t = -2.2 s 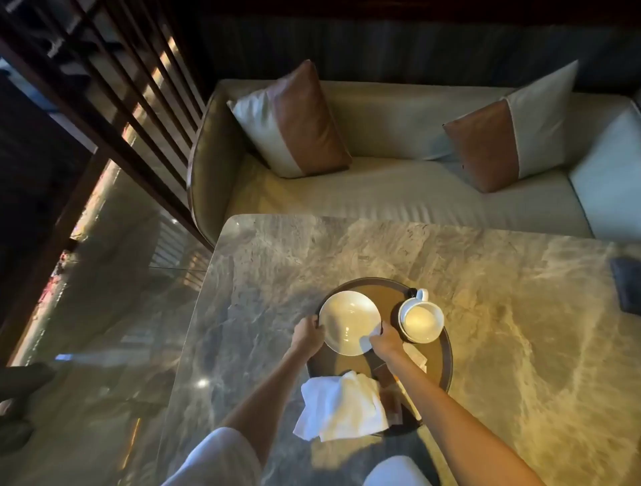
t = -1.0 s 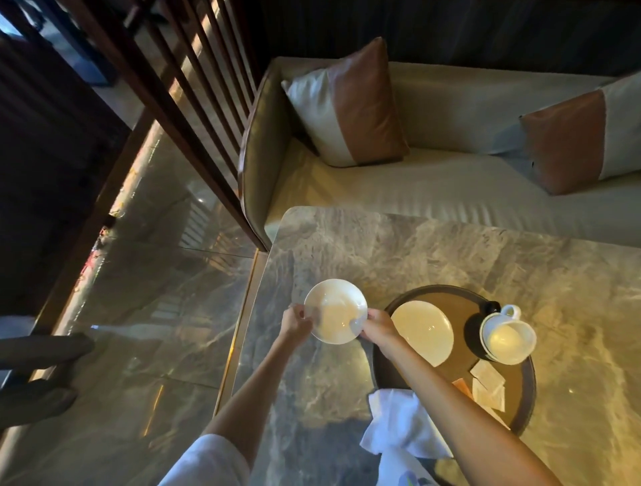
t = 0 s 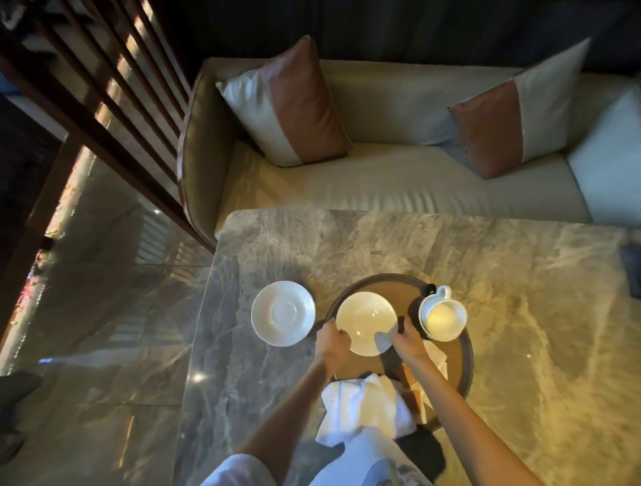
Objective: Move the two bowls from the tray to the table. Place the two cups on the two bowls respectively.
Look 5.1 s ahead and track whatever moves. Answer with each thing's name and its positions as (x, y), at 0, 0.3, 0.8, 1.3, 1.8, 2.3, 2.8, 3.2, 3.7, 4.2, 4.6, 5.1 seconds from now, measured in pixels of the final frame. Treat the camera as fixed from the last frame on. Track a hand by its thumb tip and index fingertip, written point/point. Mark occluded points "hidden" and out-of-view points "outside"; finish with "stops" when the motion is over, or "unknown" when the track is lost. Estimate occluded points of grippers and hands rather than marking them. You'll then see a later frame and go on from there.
white saucer-like bowl: (367, 324) (367, 324) (327, 334) (277, 394) (278, 405) stops
white cup: (445, 318) (445, 318) (445, 318) (445, 318) (445, 318) (445, 318) (445, 318) (445, 318) (446, 316) (447, 312) (358, 344) (290, 413)
left hand: (340, 333)/(341, 327) (342, 333)/(343, 324) (292, 340)/(303, 335) (239, 407)/(247, 402) (236, 428)/(243, 426) (238, 431)/(253, 424) (264, 403)/(268, 379) (386, 333)/(387, 327) (448, 334)/(440, 310) (461, 335)/(442, 313) (354, 359)/(355, 348) (280, 441)/(277, 413)
right hand: (392, 336)/(403, 317) (392, 336)/(400, 329) (352, 356)/(344, 333) (309, 410)/(309, 408) (312, 424)/(311, 424) (310, 433)/(313, 422) (336, 408)/(327, 390) (476, 332)/(467, 324) (466, 332)/(453, 316) (456, 331)/(452, 300) (382, 353)/(368, 333) (311, 426)/(303, 385)

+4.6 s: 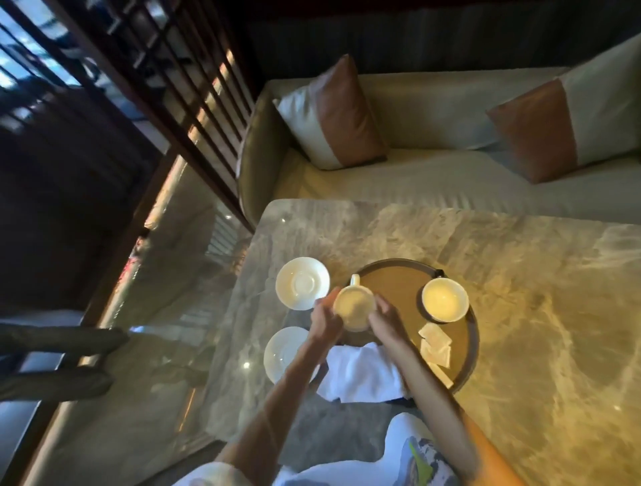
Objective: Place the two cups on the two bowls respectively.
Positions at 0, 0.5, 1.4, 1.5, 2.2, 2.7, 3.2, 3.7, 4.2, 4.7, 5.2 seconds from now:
white cup: (355, 307) (294, 359) (286, 357) stops
black cup with white interior: (445, 300) (445, 300) (445, 300) (445, 300) (445, 300) (445, 300) (445, 300) (445, 300) (444, 298) (337, 253) (296, 272)
left hand: (343, 311)/(348, 304) (277, 366)/(281, 352) (262, 370)/(269, 352) (266, 371)/(270, 352) (267, 370)/(270, 351) (260, 368)/(274, 352) (296, 312)/(295, 299) (414, 278)/(405, 281) (428, 298)/(424, 299) (321, 251)/(329, 250) (279, 271)/(286, 267)
right hand: (372, 313)/(364, 298) (308, 369)/(308, 339) (294, 365)/(298, 342) (294, 369)/(298, 348) (291, 378)/(293, 356) (288, 380)/(294, 356) (341, 322)/(359, 311) (466, 282)/(465, 286) (461, 298)/(455, 292) (353, 253)/(351, 246) (310, 269)/(312, 264)

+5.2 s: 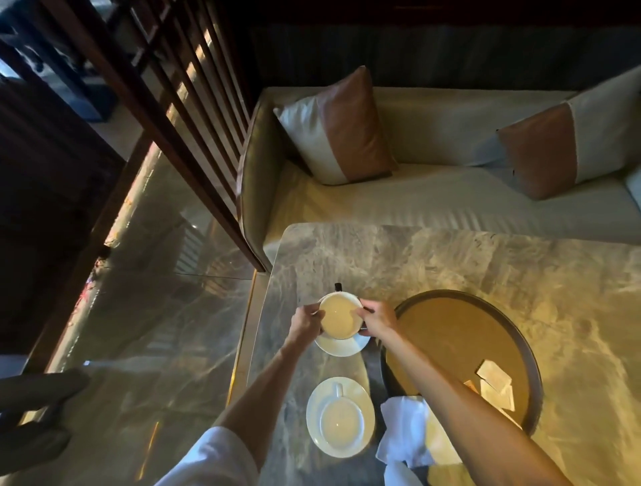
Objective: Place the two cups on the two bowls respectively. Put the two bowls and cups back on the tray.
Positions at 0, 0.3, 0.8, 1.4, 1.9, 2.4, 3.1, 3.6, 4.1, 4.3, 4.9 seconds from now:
white saucer-like bowl: (342, 335) (342, 335) (342, 335) (342, 335) (342, 335) (342, 335) (342, 335) (342, 335) (341, 324) (341, 323) (369, 304)
black cup with white interior: (340, 315) (342, 319) (343, 322) (342, 321) (341, 321) (341, 321) (341, 321) (341, 321) (342, 322) (341, 321) (371, 299)
left hand: (321, 314)/(326, 308) (323, 317)/(326, 311) (324, 318)/(326, 312) (322, 318)/(324, 311) (308, 359)/(314, 367) (320, 421)/(327, 409) (324, 415)/(331, 406) (299, 372)/(300, 380) (310, 337)/(317, 334) (310, 340)/(318, 331) (335, 321)/(343, 310)
right hand: (356, 310)/(354, 302) (359, 316)/(358, 307) (361, 319)/(359, 311) (358, 321)/(360, 313) (371, 363)/(366, 360) (364, 421)/(355, 410) (364, 420)/(356, 415) (396, 365)/(389, 361) (374, 319)/(367, 318) (379, 325)/(369, 321) (408, 310)/(398, 302)

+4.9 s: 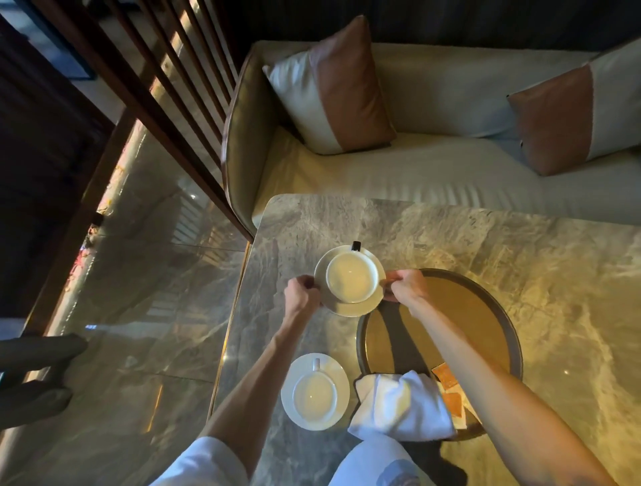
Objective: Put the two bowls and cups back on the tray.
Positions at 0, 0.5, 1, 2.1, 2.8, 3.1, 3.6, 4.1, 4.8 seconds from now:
white saucer-like bowl: (350, 282) (417, 317) (406, 323) stops
white saucer-like bowl: (316, 392) (316, 392) (316, 392) (316, 392) (316, 392) (316, 392) (314, 393) (312, 395) (416, 361)
white cup: (314, 396) (314, 396) (314, 396) (314, 396) (314, 396) (314, 396) (314, 393) (314, 396) (418, 358)
black cup with white interior: (352, 277) (419, 312) (405, 320) (410, 323) stops
left hand: (312, 298)/(323, 287) (381, 327)/(390, 319) (371, 339)/(383, 326) (390, 328)/(387, 321) (400, 330)/(392, 328) (346, 312)/(353, 316) (283, 399)/(290, 407) (277, 410)/(282, 407) (369, 374)/(381, 374)
right hand: (391, 289)/(380, 280) (458, 327)/(448, 319) (444, 331)/(434, 322) (434, 323)/(431, 314) (436, 325)/(433, 316) (451, 319)/(440, 319) (350, 390)/(345, 393) (355, 400)/(346, 390) (465, 369)/(454, 363)

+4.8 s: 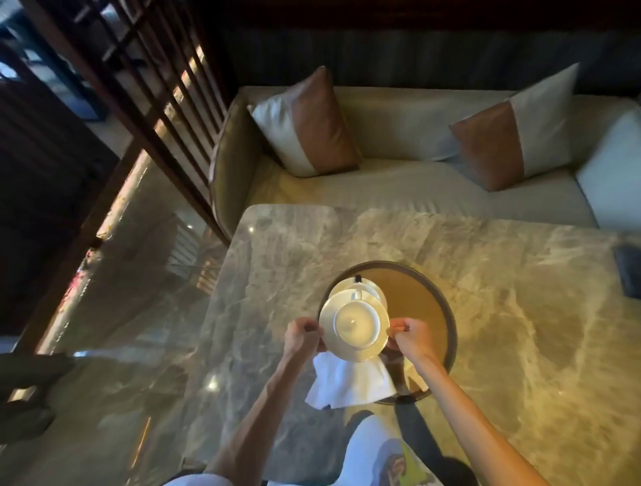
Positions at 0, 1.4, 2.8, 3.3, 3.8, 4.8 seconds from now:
white saucer-like bowl: (355, 326) (418, 302) (415, 304) (418, 309) stops
white cup: (357, 324) (432, 298) (425, 298) (426, 303) (428, 302) (422, 305)
black cup with white interior: (362, 286) (362, 286) (362, 286) (362, 286) (364, 301) (364, 302)
left hand: (315, 337)/(325, 336) (389, 300)/(394, 305) (420, 314)/(401, 302) (403, 348)/(397, 324) (386, 318)/(353, 295) (385, 317)/(352, 286)
right hand: (395, 332)/(387, 327) (453, 313)/(446, 306) (448, 319)/(445, 312) (439, 371)/(434, 340) (412, 311)/(445, 293) (405, 312)/(442, 286)

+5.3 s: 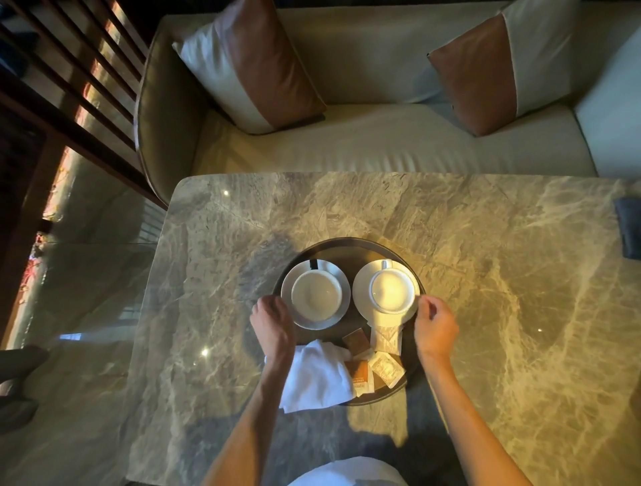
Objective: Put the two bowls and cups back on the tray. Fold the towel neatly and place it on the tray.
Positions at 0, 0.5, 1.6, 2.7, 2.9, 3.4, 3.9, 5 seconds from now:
white towel: (314, 376) (314, 376) (305, 379) outside outside hidden hidden hidden
left hand: (277, 300)/(280, 306) (290, 309)/(292, 311) (339, 343)/(343, 352) (225, 402)/(236, 396) (157, 435)/(131, 326) (81, 288)/(118, 287) unknown
right hand: (419, 300)/(421, 297) (407, 317)/(408, 317) (395, 336)/(396, 340) (221, 432)/(241, 360) (55, 437)/outside unknown

